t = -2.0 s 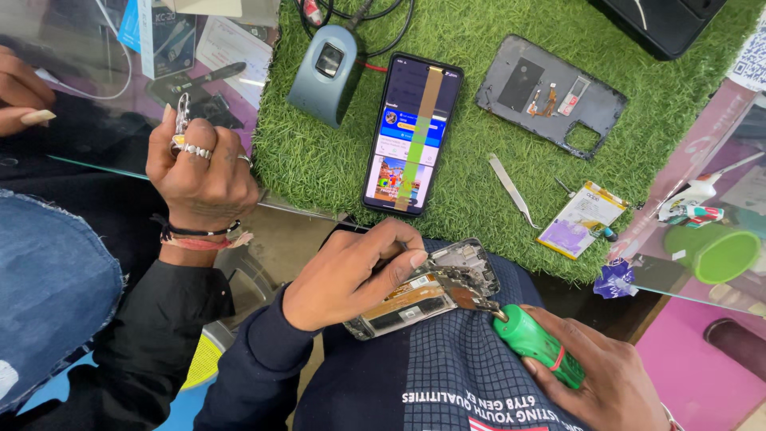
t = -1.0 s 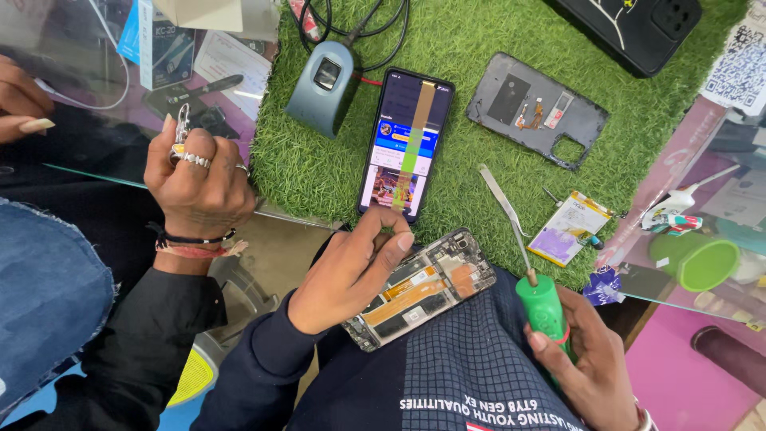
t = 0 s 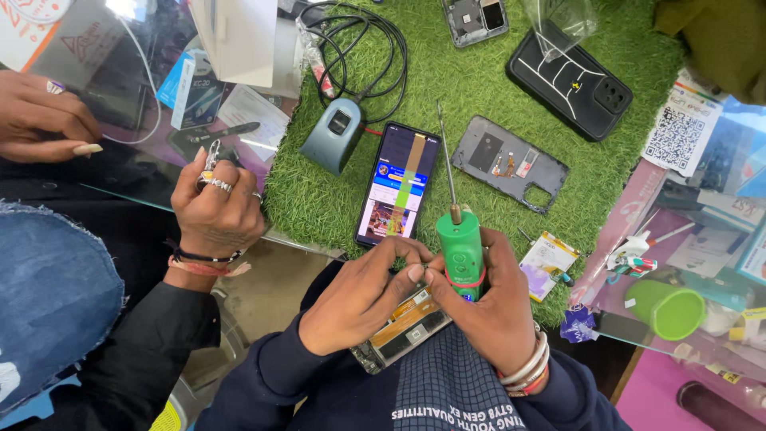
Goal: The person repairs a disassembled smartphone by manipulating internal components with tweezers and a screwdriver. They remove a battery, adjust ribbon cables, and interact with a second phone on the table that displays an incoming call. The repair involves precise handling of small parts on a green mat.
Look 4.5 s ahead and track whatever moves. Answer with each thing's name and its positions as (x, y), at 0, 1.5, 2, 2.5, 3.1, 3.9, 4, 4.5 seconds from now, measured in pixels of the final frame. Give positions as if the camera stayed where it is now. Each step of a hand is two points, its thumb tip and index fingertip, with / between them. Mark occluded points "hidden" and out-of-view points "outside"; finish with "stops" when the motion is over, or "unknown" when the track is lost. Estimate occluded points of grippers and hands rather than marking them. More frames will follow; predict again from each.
disassembled smartphone: (409, 321) (419, 307) (410, 310) (416, 289) (413, 287) stops
green electric screwdriver: (461, 251) (461, 253) (489, 291) (505, 326) (498, 325) stops
left hand: (422, 272)/(416, 262) (424, 273)/(423, 254) (407, 262)/(413, 257) (402, 249)/(409, 238) (398, 244)/(406, 236) (397, 238)/(403, 234) stops
right hand: (430, 277)/(457, 233) (436, 265)/(469, 218) (486, 311)/(498, 260) (499, 347)/(506, 297) (490, 342)/(496, 294) stops

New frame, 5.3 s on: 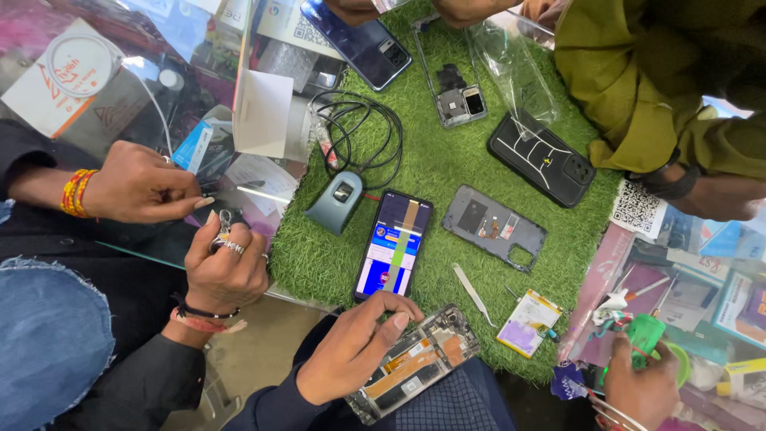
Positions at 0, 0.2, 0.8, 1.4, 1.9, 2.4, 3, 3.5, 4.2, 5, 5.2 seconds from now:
disassembled smartphone: (413, 364) (415, 362) (419, 354) (426, 349) (413, 340) (420, 345) (419, 344) (421, 344) (417, 347) (410, 350) (399, 347)
green electric screwdriver: (643, 339) (631, 341) (617, 338) (642, 330) stops
clear plastic bag: (515, 74) (515, 74) (515, 74) (515, 74) (536, 73) (590, 132) (604, 123) (611, 116) (597, 124) (525, 38) (525, 38)
blue phone back housing: (357, 38) (357, 38) (357, 38) (357, 38) (357, 38) (357, 38) (357, 38) (357, 38) (357, 38) (377, 54) (368, 34)
left hand: (401, 317)/(408, 314) (404, 317)/(409, 314) (408, 310)/(409, 313) (411, 308)/(413, 309) (394, 304)/(402, 308) (399, 308)/(406, 309) (402, 306)/(404, 307) (401, 307)/(405, 309) (402, 306)/(406, 306) (398, 310)/(404, 309) (386, 307)/(396, 304)
right hand: (619, 339)/(652, 349) (617, 330)/(649, 347) (620, 327)/(649, 340) (549, 196)/(579, 176) (557, 123)/(563, 122) (592, 206)/(579, 195) (594, 208)/(581, 196) (593, 210)/(574, 199) (636, 202)/(644, 199) (389, 87)/(413, 44) (387, 78)/(415, 30)

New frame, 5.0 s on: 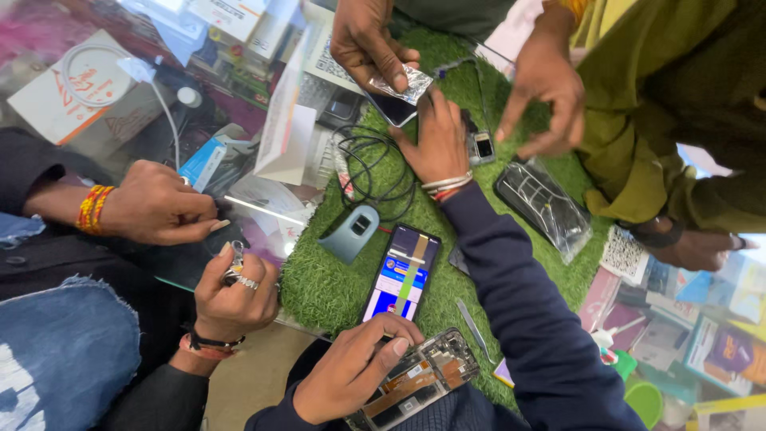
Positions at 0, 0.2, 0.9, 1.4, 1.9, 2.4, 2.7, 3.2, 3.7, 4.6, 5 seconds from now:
blue phone back housing: (393, 102) (374, 83) (414, 126) (415, 136) (445, 131) (432, 156) (436, 152) (432, 169) (418, 166) stops
left hand: (403, 343)/(406, 342) (391, 339)/(398, 337) (406, 337)/(410, 337) (409, 340)/(412, 339) (410, 339)/(416, 335) (411, 339)/(420, 335) (413, 339)/(421, 334) (413, 341)/(422, 337) (413, 342)/(421, 339) (409, 350)/(410, 345) (410, 347)/(409, 342)
right hand: (396, 130)/(421, 96) (395, 122)/(423, 84) (477, 171)/(459, 163) (489, 183)/(465, 173) (523, 165)/(462, 180) (476, 196)/(449, 191) (474, 194)/(448, 188) (484, 186)/(457, 200) (486, 186)/(492, 167) (447, 376)/(459, 334) (446, 382)/(463, 337)

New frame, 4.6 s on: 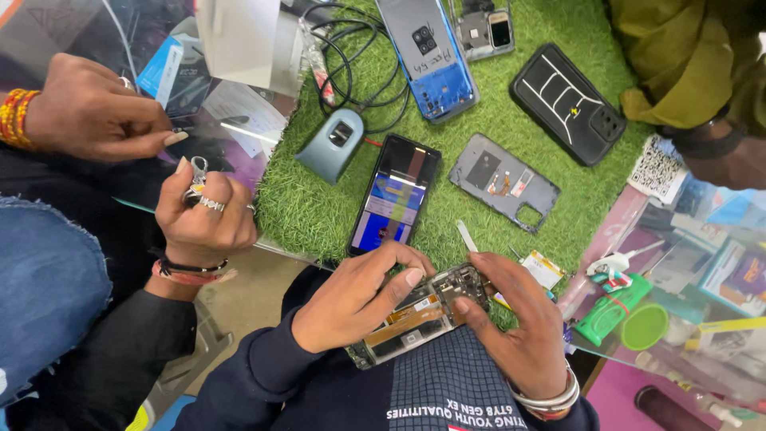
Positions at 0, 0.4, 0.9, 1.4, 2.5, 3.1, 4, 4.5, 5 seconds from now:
disassembled smartphone: (419, 316) (420, 315) (420, 308) (420, 313) (432, 325) (425, 326) (419, 330) stops
left hand: (417, 277)/(418, 271) (418, 274)/(418, 267) (405, 263)/(409, 258) (401, 269)/(404, 263) (423, 290)/(426, 284) (427, 287)/(426, 278) (426, 299)/(424, 287) (412, 302)/(409, 292) (415, 310)/(411, 296)
right hand: (460, 303)/(476, 259) (458, 309)/(481, 262) (445, 306)/(484, 257) (457, 315)/(486, 292) (456, 311)/(462, 254) (453, 298)/(453, 274) (441, 295)/(443, 280) (441, 319)/(441, 260) (439, 317)/(439, 256)

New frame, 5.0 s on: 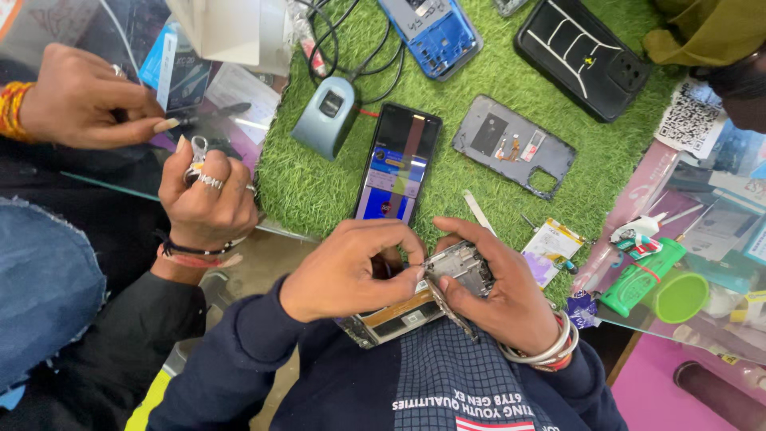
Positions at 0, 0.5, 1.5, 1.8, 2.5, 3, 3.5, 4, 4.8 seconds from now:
disassembled smartphone: (416, 296) (431, 291) (447, 291) (444, 291) (440, 294) stops
metal tweezers: (481, 215) (481, 215) (490, 219) (602, 271) (558, 326) (534, 309) (523, 303) (518, 308) (570, 303)
left hand: (416, 278)/(411, 265) (413, 291)/(413, 282) (426, 294)/(427, 285) (424, 296)/(426, 284) (421, 301)/(425, 289) stops
right hand: (444, 285)/(441, 223) (506, 257)/(502, 219) (490, 253)/(501, 224) (545, 281)/(563, 264) (513, 311)/(519, 292) (483, 296)/(495, 282) (475, 297)/(487, 278) (475, 300)/(486, 283) (498, 287)/(517, 279)

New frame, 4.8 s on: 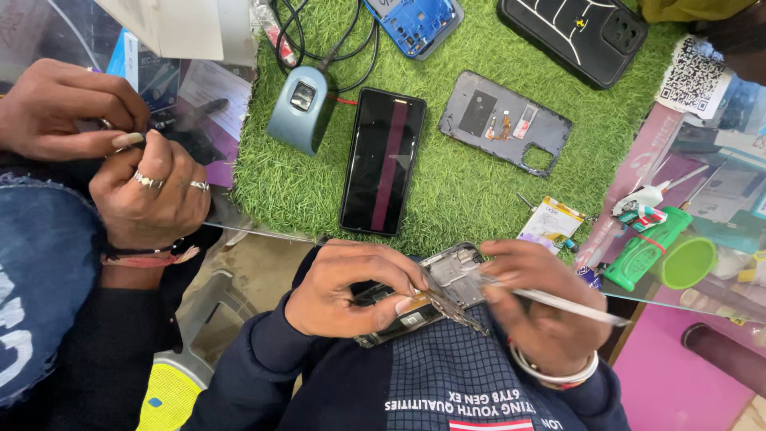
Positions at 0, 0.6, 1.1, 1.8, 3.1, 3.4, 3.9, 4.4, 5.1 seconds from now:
disassembled smartphone: (421, 296) (422, 303) (409, 311) (388, 317) (379, 322) (380, 321) (376, 328) (377, 344) (406, 364)
black smartphone with striped screen: (382, 162) (382, 162) (382, 169) (396, 158) (403, 155) (400, 155) (408, 156) outside hidden
metal tweezers: (557, 302) (481, 215) stops
left hand: (404, 302)/(404, 293) (406, 309)/(407, 295) (375, 325)/(378, 311) (362, 328)/(359, 319) (356, 334)/(352, 324) (358, 332)/(353, 323) (353, 337)/(350, 330) (369, 323)/(373, 313) (422, 333)/(430, 321)
right hand: (485, 283)/(504, 273) (492, 266)/(506, 247) (438, 234)/(400, 210) (389, 235)/(411, 192) (401, 242)/(437, 186) (394, 239)/(442, 178) (391, 211)/(457, 149) (493, 417)/(525, 357) outside/(490, 421)

